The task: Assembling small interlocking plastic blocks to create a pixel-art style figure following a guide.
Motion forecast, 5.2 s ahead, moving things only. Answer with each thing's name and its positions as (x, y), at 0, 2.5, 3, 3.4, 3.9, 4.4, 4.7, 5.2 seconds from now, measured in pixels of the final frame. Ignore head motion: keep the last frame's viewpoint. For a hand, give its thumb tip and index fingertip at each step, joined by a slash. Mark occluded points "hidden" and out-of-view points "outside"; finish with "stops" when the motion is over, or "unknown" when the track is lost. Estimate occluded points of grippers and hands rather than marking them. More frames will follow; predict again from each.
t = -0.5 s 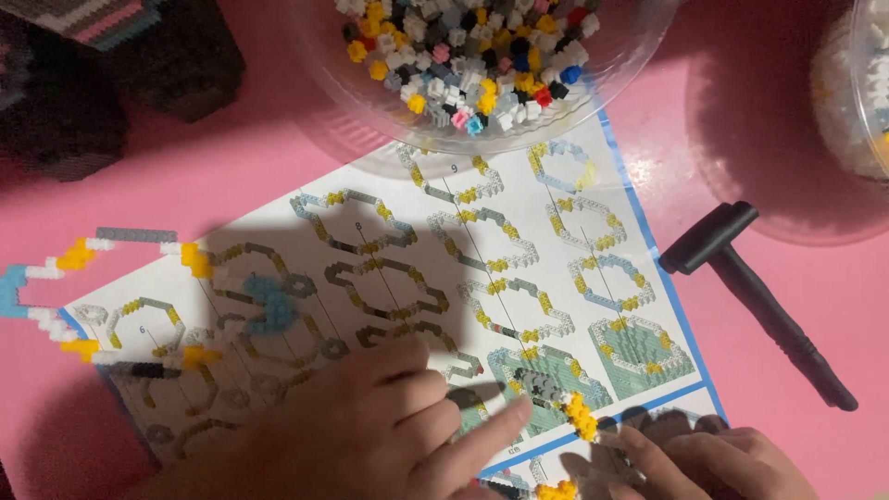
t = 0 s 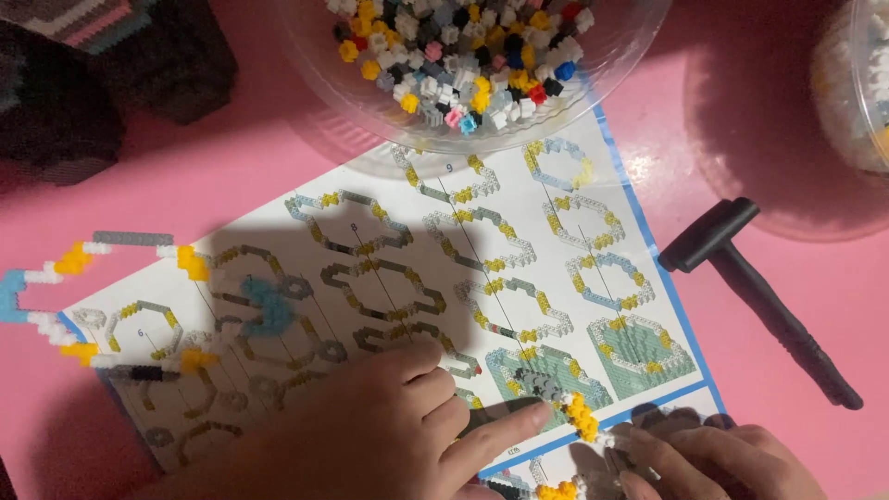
left hand: (496, 475)/(552, 403) (496, 299)/(517, 278) (506, 301)/(510, 273) (484, 343)/(502, 288) (494, 457)/(494, 310) (500, 436)/(489, 298) (493, 438)/(485, 296) (502, 436)/(486, 300)

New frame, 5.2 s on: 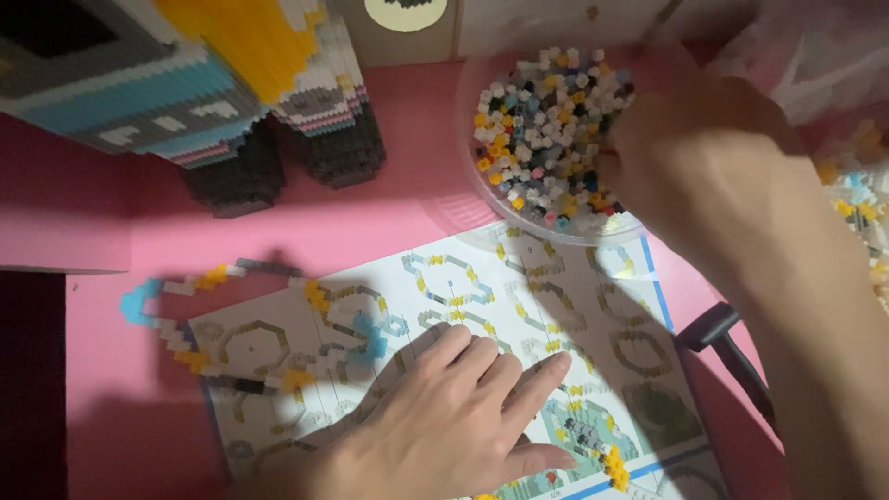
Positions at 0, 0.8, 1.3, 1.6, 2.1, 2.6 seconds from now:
partly built grey, yellow and white block ring: (601, 450) (601, 450) (603, 447) (595, 456) (588, 452) (594, 495)
left hand: (578, 464)/(561, 356) (583, 460)/(598, 427) (576, 445)/(600, 435) (575, 460)/(589, 431) (578, 381)/(581, 393) (571, 419)/(575, 450)
right hand: (606, 148)/(616, 63) (718, 449)/(738, 473) (590, 485)/(584, 465) (576, 494)/(569, 475) (540, 466)/(594, 431) (622, 464)/(641, 445)

